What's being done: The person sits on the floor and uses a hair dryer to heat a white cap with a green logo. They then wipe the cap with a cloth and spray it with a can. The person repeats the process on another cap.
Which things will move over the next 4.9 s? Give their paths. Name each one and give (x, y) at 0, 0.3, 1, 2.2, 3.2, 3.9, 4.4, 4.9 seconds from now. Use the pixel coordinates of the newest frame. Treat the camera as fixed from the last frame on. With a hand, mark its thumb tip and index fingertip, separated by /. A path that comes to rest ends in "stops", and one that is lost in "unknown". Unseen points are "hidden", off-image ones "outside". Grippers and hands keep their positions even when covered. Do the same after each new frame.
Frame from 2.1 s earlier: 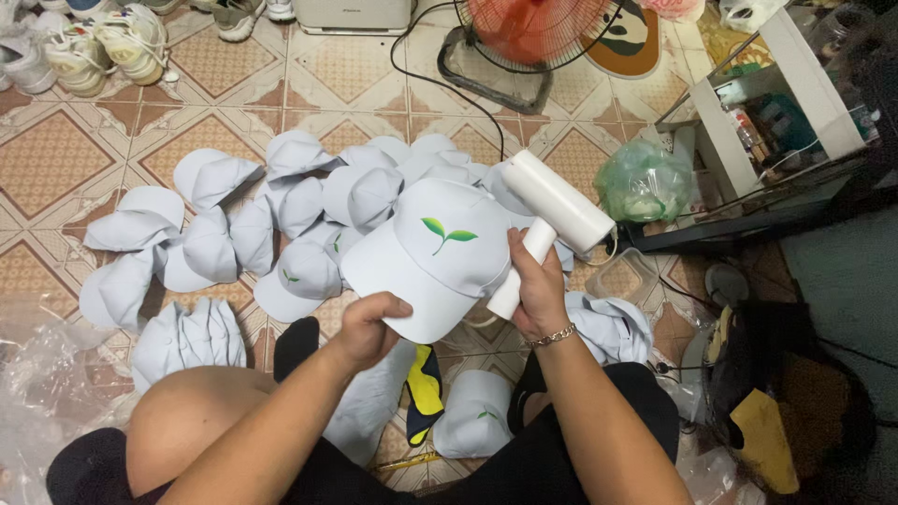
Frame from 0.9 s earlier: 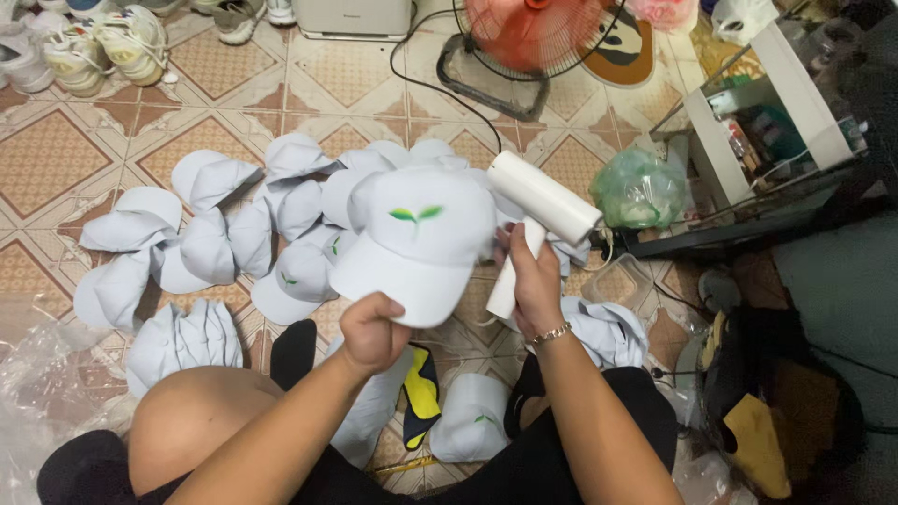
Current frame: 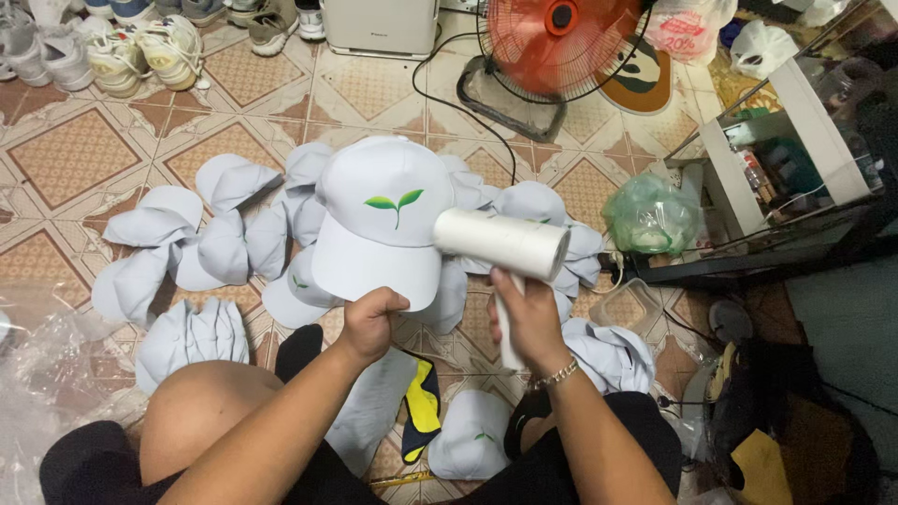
white cap with green sprout logo: (384, 222) (386, 219) (384, 225) (381, 219) (385, 231) (383, 234) (393, 238) (386, 239)
white handheld hair dryer: (502, 245) (497, 250) (500, 246) (494, 256) (495, 258) (491, 269) (520, 253) (494, 284)
left hand: (399, 302)/(405, 305) (400, 302)/(404, 305) (404, 303)/(404, 307) (398, 300)/(399, 304) (385, 293)/(395, 287) (372, 293)/(385, 279) (380, 292)/(384, 293) (373, 292)/(392, 277)
right hand: (489, 277)/(487, 286) (491, 279)/(483, 294) (489, 275)/(484, 288) (492, 282)/(489, 281) (491, 290)/(493, 288) (495, 296)/(499, 276) (511, 297)/(515, 269) (506, 317)/(510, 280)

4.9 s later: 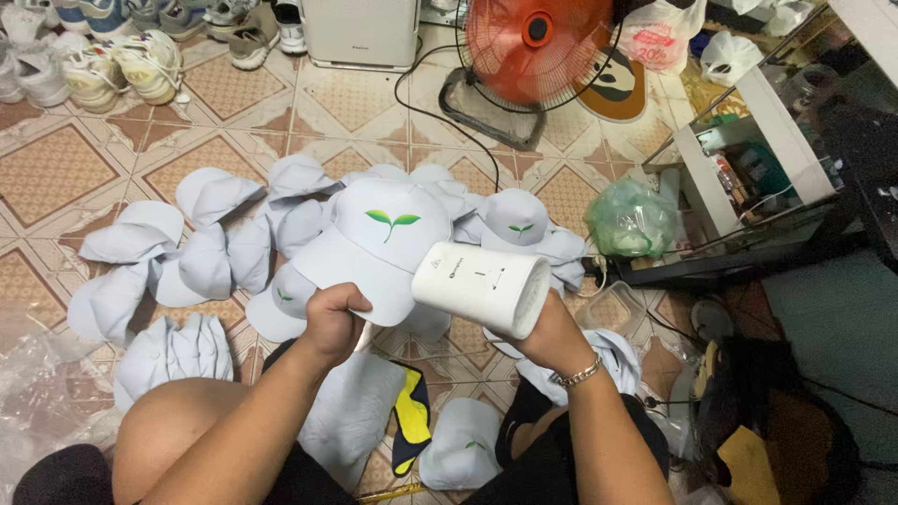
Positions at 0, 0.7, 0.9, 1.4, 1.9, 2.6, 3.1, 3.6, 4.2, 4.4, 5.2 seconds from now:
white handheld hair dryer: (481, 288) (478, 284) (501, 256) (476, 283) (489, 250) (490, 250) (473, 273) (488, 252) (473, 270) (497, 254) (490, 261)
left hand: (361, 299)/(380, 283) (365, 304)/(374, 296) (369, 306)/(372, 305) (366, 307)/(375, 295) (374, 297)/(383, 288) (371, 300)/(386, 268) (381, 305)/(384, 300) (372, 304)/(381, 287) (366, 306)/(381, 285) (369, 304)/(381, 290) (381, 310)/(385, 318)
right hand: (493, 320)/(497, 283) (478, 315)/(492, 276) (492, 295)/(498, 277) (476, 312)/(487, 277) (474, 293)/(482, 295) (469, 289)/(476, 292) (458, 300)/(461, 300) (468, 288)/(472, 292) (462, 301)/(465, 295) (472, 290)/(479, 294) (476, 301)/(482, 291)

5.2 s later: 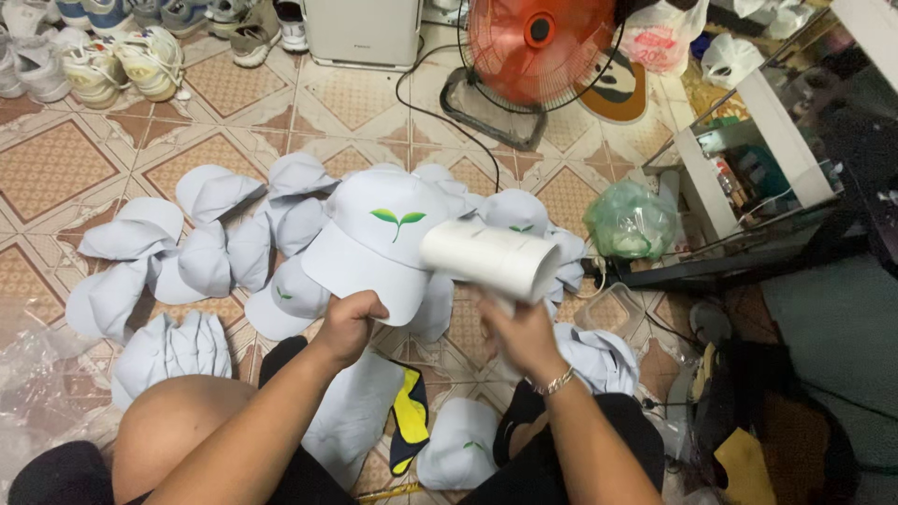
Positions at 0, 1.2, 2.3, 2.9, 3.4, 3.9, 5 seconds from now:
white cap with green sprout logo: (376, 243) (442, 265) (425, 261) (397, 220) (396, 231) (391, 221) (390, 224)
white handheld hair dryer: (490, 261) (555, 239) (543, 249) (456, 281) (482, 256) (459, 273) (474, 262)
watermelon plush ball: hidden hidden (387, 224) (359, 219) (356, 225) stops
left hand: (381, 309)/(385, 318) (417, 360)/(435, 298) (392, 302)/(409, 253) (386, 296)/(398, 253) (391, 302)/(402, 265) stops
right hand: (476, 301)/(482, 290) (524, 257)/(505, 250) (511, 265)/(505, 270) (462, 310)/(460, 299) (464, 293)/(464, 298) (447, 297)/(447, 298) (458, 293)/(458, 290)

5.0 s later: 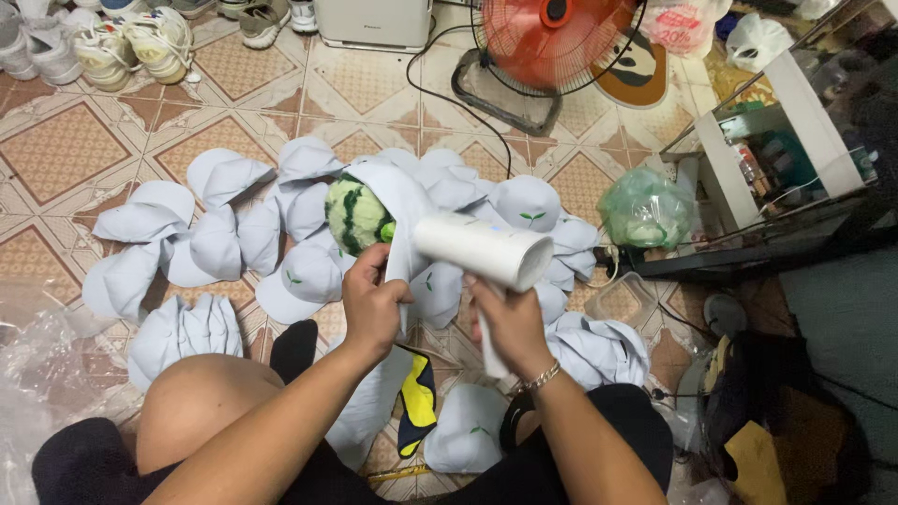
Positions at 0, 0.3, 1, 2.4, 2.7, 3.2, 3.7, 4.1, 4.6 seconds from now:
white cap with green sprout logo: (398, 213) (399, 211) (398, 211) (402, 220) (401, 221) (397, 217) (405, 219) (416, 213) (428, 222)
white handheld hair dryer: (483, 252) (476, 257) (484, 253) (493, 249) (491, 250) (472, 267) (512, 238) (521, 237) (535, 226)
watermelon plush ball: (358, 215) (356, 215) (350, 211) (360, 213) (359, 213) (356, 211) (357, 199) (372, 191) (383, 194)
left hand: (404, 290)/(408, 259) (402, 290)/(406, 256) (397, 291)/(403, 255) (397, 288)/(404, 256) (397, 286)/(404, 255) (392, 290)/(399, 255) (388, 294)/(397, 253) (384, 296)/(403, 242) (380, 302)/(407, 251)
right hand: (467, 284)/(466, 281) (461, 286)/(462, 282) (465, 292)/(463, 289) (474, 287)/(475, 285) (472, 287)/(471, 288) (471, 301)/(472, 289) (495, 271)/(494, 271) (517, 264)/(510, 265) (526, 255)/(520, 262)

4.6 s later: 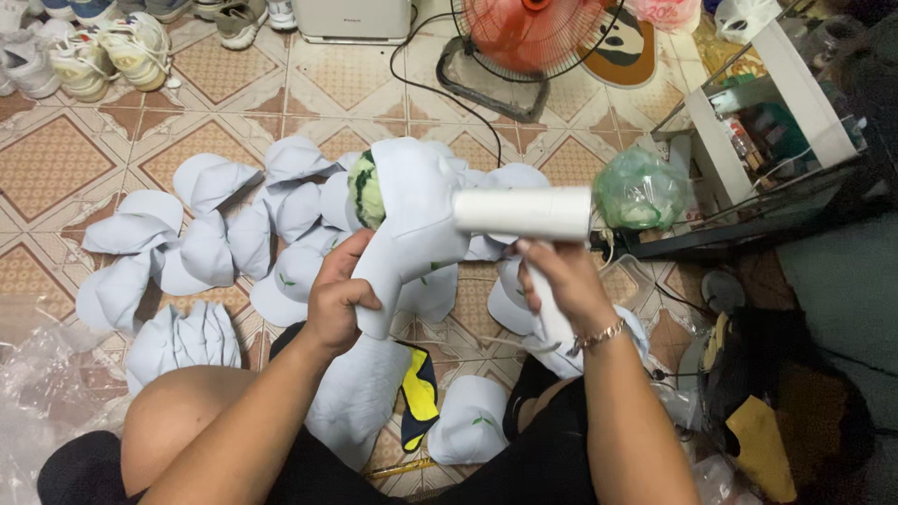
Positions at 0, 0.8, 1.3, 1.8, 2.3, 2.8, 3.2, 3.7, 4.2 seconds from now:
white cap with green sprout logo: (414, 217) (414, 225) (423, 235) (385, 216) (379, 208) (377, 204) (379, 201) (423, 214) (425, 215)
white handheld hair dryer: (523, 216) (580, 212) (536, 218) (507, 226) (482, 244) (502, 230) (506, 238) (599, 217) (551, 240)
left hand: (369, 300)/(395, 247) (337, 248)/(369, 204) (422, 286)/(427, 261) (382, 272)/(380, 225) (385, 273)/(389, 231) (371, 274)/(369, 214) (338, 268)/(356, 210) (293, 205)/(366, 195) (361, 227)/(406, 213)
right hand: (515, 246)/(510, 253) (544, 237)/(537, 233) (495, 228)/(495, 233) (473, 264)/(482, 264) (459, 280)/(466, 276) (468, 268)/(478, 276) (475, 266)/(485, 272) (560, 242)/(555, 223) (492, 263)/(502, 253)

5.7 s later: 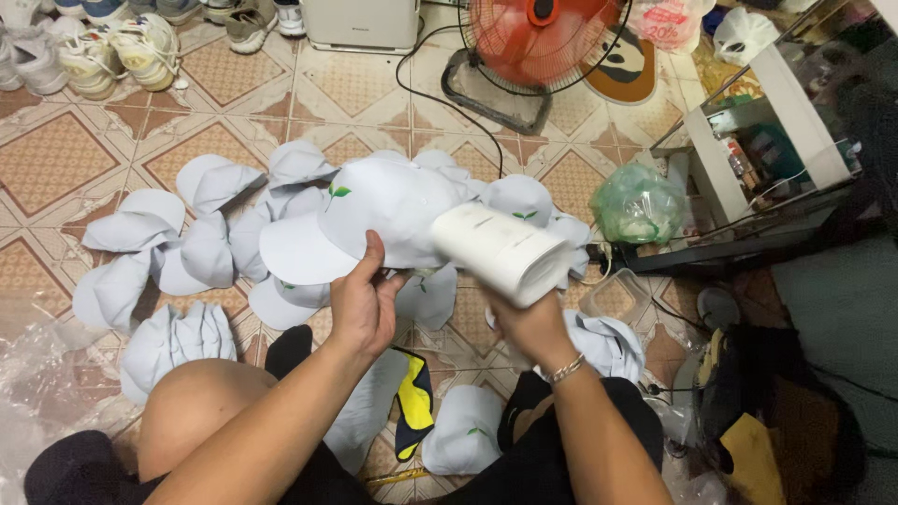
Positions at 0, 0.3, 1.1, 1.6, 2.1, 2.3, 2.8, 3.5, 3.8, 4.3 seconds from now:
white cap with green sprout logo: (372, 217) (369, 220) (375, 222) (377, 240) (386, 233) (425, 238) (427, 244) (388, 223) (395, 224) (406, 230)
white handheld hair dryer: (501, 252) (498, 258) (493, 265) (464, 283) (524, 241) (585, 224) (547, 246) (558, 263) (501, 286) (543, 274)
watermelon plush ball: hidden hidden hidden hidden hidden hidden (444, 294) (365, 269) (386, 270) (404, 299)
left hand: (368, 237)/(384, 230) (367, 238)/(376, 228) (374, 239)/(379, 228) (379, 246)/(391, 245) (381, 244)/(388, 239) (370, 234)/(398, 231) (346, 232)/(394, 232) (303, 237)/(369, 212) (329, 236)/(381, 218) (338, 249)/(380, 226)
right hand: (479, 288)/(484, 284) (476, 295)/(482, 288) (479, 306)/(480, 275) (459, 317)/(462, 280) (505, 274)/(511, 263) (546, 245)/(548, 248) (493, 266)/(502, 267) (523, 292)/(518, 290) (489, 326)/(493, 317) (521, 318)/(519, 312)

